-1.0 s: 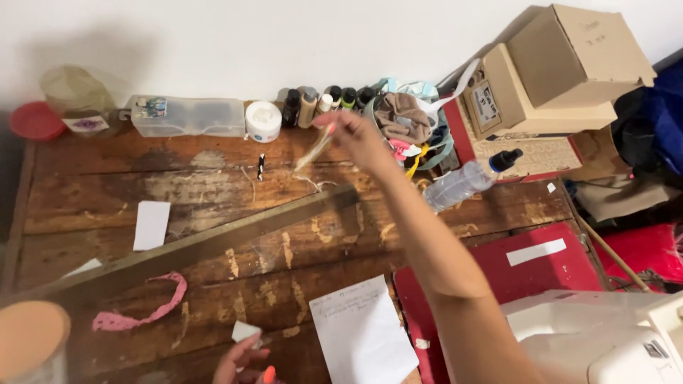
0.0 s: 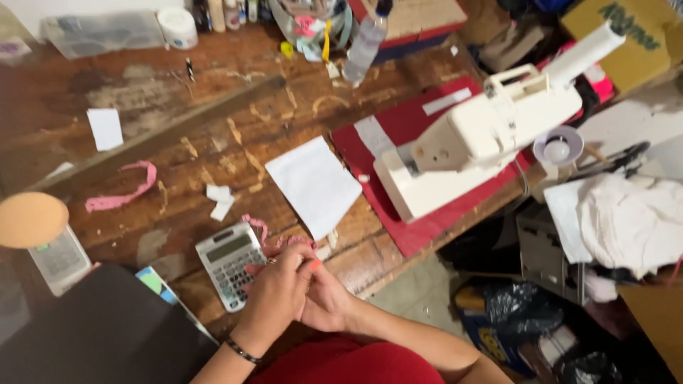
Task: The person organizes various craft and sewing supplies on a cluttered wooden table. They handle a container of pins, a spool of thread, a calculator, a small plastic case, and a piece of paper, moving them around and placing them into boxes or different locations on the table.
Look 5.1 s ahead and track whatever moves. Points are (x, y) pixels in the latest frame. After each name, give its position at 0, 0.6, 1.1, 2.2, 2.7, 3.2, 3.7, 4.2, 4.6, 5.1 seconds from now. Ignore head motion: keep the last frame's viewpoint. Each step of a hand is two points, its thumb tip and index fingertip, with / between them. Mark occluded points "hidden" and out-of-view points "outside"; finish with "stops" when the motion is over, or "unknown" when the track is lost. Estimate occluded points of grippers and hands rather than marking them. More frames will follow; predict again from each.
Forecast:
white handwritten paper sheet: (314, 187) (314, 187) (314, 187) (314, 187) (314, 187) (314, 187) (314, 187) (327, 213) (321, 251) (319, 250)
left hand: (312, 263)/(308, 258) (300, 182)/(295, 169) (270, 127)/(261, 109) (261, 57)/(265, 60) outside (68, 232)/(40, 201) outside (321, 275)/(291, 248) (299, 267)/(288, 251) (291, 290)/(282, 263)
right hand: (299, 248)/(267, 252) (523, 132)/(488, 174) outside outside unknown

